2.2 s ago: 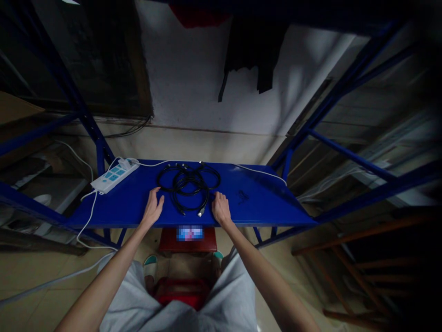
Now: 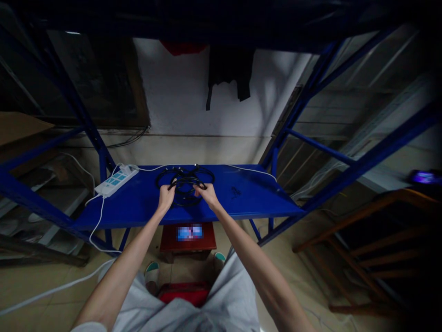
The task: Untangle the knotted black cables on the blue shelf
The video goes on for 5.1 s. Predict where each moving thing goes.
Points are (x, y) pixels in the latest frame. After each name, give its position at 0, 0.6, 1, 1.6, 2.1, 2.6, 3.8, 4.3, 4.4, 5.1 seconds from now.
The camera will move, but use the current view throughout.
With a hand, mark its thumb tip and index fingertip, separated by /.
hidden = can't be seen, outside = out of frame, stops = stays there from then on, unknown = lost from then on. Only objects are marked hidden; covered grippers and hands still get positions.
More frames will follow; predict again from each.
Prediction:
small black twist tie: hidden hidden hidden hidden (237, 194) (217, 200) (187, 197) stops
left hand: (177, 180)/(173, 193) (195, 198)/(195, 195) (191, 201)/(186, 201) (190, 202)/(185, 204) (188, 201)/(184, 205) (191, 208)/(191, 200) (185, 203)/(184, 205) (183, 201)/(183, 204) (182, 201)/(183, 204) (188, 204)/(187, 201)
right hand: (194, 185)/(197, 192) (198, 176)/(203, 185) (195, 181)/(198, 186) (236, 194)/(241, 197) (237, 196)/(238, 198) (216, 198)/(221, 199) (191, 199)/(189, 202) (188, 206)/(187, 200) (185, 205)/(186, 201) (185, 199)/(185, 201)

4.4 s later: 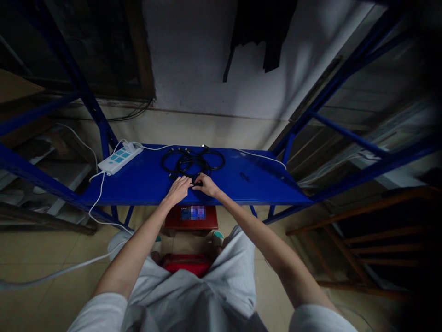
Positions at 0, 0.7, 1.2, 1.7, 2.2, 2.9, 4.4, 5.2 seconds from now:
right hand: (193, 189)/(194, 184) (193, 183)/(193, 184) (192, 183)/(192, 183) (192, 181)/(193, 183) (194, 180)/(194, 182) (195, 180)/(196, 182) stops

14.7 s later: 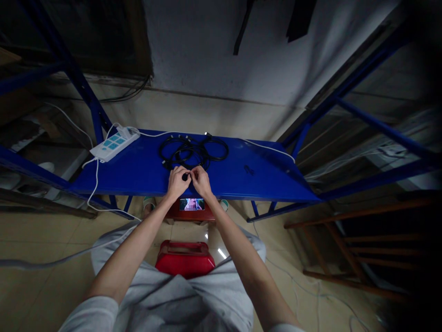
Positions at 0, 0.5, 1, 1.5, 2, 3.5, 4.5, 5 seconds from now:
coiled black cable: (187, 160) (187, 161) (187, 161) (187, 160) (188, 160) (147, 172) (174, 186) (182, 170)
left hand: (189, 175)/(191, 175) (189, 173)/(189, 175) (187, 172)/(189, 175) (187, 172)/(187, 174) (189, 175)/(190, 174) (145, 189)/(149, 187) (159, 207)/(163, 209) (164, 170)/(174, 171)
right hand: (192, 172)/(191, 174) (191, 171)/(189, 171) (191, 173)/(189, 175) (191, 174)/(189, 176) (192, 172)/(190, 174) (211, 167)/(204, 156) (182, 167)/(191, 171) (201, 159)/(206, 169)

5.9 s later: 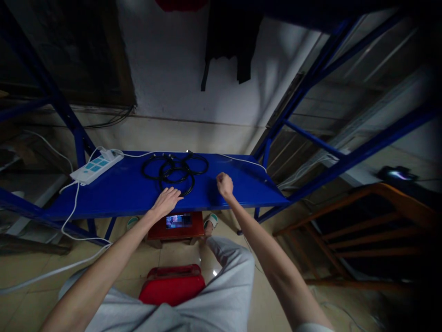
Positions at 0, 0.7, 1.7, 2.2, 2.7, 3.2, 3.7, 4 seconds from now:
small black twist tie: hidden (231, 180) (235, 168) (191, 181) (181, 191) stops
right hand: (218, 178)/(216, 179) (231, 178)/(234, 181) (233, 165)/(236, 169) (191, 180)/(193, 182) (183, 191)/(182, 192) (181, 191)/(184, 192) (185, 189)/(182, 191) (186, 188)/(183, 191)

